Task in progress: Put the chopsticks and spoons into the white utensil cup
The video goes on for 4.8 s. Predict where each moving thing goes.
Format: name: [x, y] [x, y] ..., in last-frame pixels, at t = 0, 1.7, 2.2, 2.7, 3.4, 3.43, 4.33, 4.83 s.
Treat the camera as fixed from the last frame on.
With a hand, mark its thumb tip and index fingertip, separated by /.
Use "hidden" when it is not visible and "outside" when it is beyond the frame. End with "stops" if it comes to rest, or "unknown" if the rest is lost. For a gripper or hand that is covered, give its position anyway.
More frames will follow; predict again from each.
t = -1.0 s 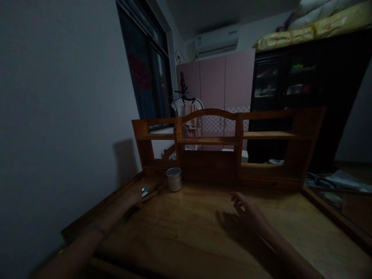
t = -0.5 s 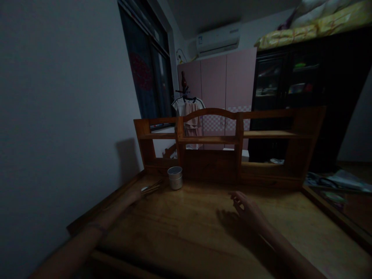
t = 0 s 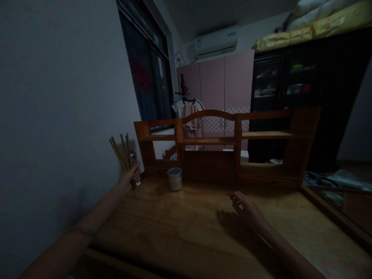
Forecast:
bundle of chopsticks and spoons: hidden [197, 205] [195, 213] [194, 214] [194, 214] [194, 215] [194, 215] [195, 212]
right hand: [235, 203]/[229, 198] [242, 195]/[239, 195] [242, 195]/[240, 195] [242, 195]/[239, 196] [241, 196]/[240, 196] [241, 196]/[239, 196] [241, 196]/[239, 196] [239, 194]/[240, 199]

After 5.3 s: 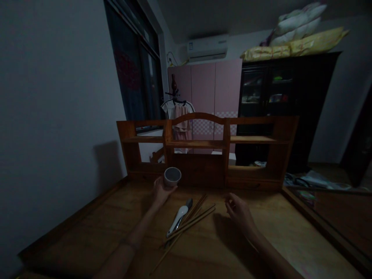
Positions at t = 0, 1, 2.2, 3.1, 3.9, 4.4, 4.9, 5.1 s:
white utensil cup: [172, 177] [201, 195] [228, 188] [229, 193] stops
pair of wooden chopsticks: [192, 222] [192, 222] [192, 222] [192, 222] [197, 213] [207, 195] [224, 207] [223, 208]
left hand: [178, 186]/[170, 174] [201, 210]/[197, 186] [196, 195]/[196, 199] [197, 200]/[194, 202] [199, 220]/[202, 217] [210, 203]/[213, 198] [226, 209]/[230, 207] [228, 218]/[233, 214]
right hand: [227, 203]/[225, 201] [211, 216]/[210, 201] [224, 201]/[230, 188] [228, 193]/[252, 181] [235, 198]/[237, 186] [232, 201]/[229, 193] [228, 206]/[224, 199] [228, 207]/[224, 201]

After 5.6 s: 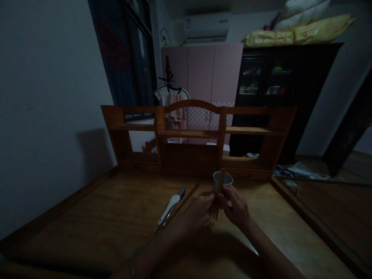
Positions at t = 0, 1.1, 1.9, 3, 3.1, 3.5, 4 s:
left hand: [219, 205]/[225, 204] [221, 212]/[222, 209] [206, 203]/[209, 198] [193, 209]/[195, 209] [192, 207]/[193, 205] [200, 172]/[200, 168] [214, 185]/[212, 182]
right hand: [221, 197]/[218, 190] [217, 192]/[218, 193] [222, 186]/[221, 183] [219, 186]/[220, 188] [219, 186]/[220, 188] [219, 188]/[220, 187] [216, 194]/[215, 190]

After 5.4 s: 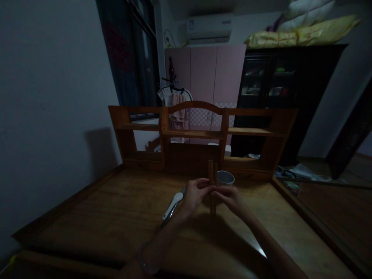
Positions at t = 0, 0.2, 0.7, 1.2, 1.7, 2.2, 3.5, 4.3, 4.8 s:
pair of wooden chopsticks: [212, 188] [198, 184] [179, 180] [187, 186] [212, 194] [212, 197] [223, 163] stops
left hand: [217, 187]/[215, 183] [201, 178]/[199, 176] [177, 168]/[178, 167] [187, 173]/[187, 173] [217, 193]/[217, 189] [218, 197]/[219, 192] [166, 176]/[168, 184] [170, 175]/[169, 186] [169, 174]/[168, 186]
right hand: [213, 193]/[210, 193] [209, 189]/[208, 192] [183, 200]/[188, 195] [200, 179]/[198, 183] [213, 203]/[212, 202] [214, 204]/[213, 205] [222, 157]/[225, 161] [222, 164]/[224, 167] [220, 167]/[223, 169]

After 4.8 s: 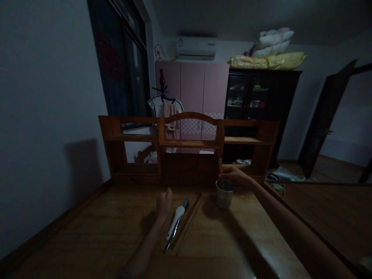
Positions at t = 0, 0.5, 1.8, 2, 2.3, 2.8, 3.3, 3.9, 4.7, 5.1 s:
left hand: [171, 188]/[170, 200] [171, 188]/[170, 201] [191, 207]/[191, 209] [189, 204]/[190, 207] [188, 202]/[191, 205] [190, 205]/[191, 206] [192, 207]/[192, 208] [194, 211]/[191, 210] [193, 213]/[192, 214] [191, 213]/[194, 211]

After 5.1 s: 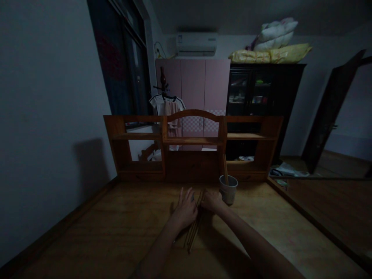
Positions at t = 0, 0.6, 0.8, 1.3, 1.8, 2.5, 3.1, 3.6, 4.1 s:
wooden chopstick: [192, 221] [195, 190] [209, 201] [229, 215] [232, 216] [254, 165] [233, 168] stops
wooden chopstick: [196, 222] [225, 219] [233, 215] [232, 216] [235, 217] [256, 165] [234, 168] stops
left hand: [196, 207]/[199, 206] [196, 187]/[198, 189] [210, 195]/[210, 193] [230, 215]/[231, 210] [235, 223]/[235, 219] [212, 229]/[217, 244] [206, 234]/[202, 236] [207, 231]/[207, 236] [210, 229]/[212, 233]
right hand: [202, 200]/[205, 198] [221, 199]/[220, 202] [236, 192]/[232, 188] [230, 200]/[229, 200] [233, 209]/[232, 210] [258, 159]/[255, 159] [230, 168]/[234, 171] [230, 171]/[231, 172] unknown

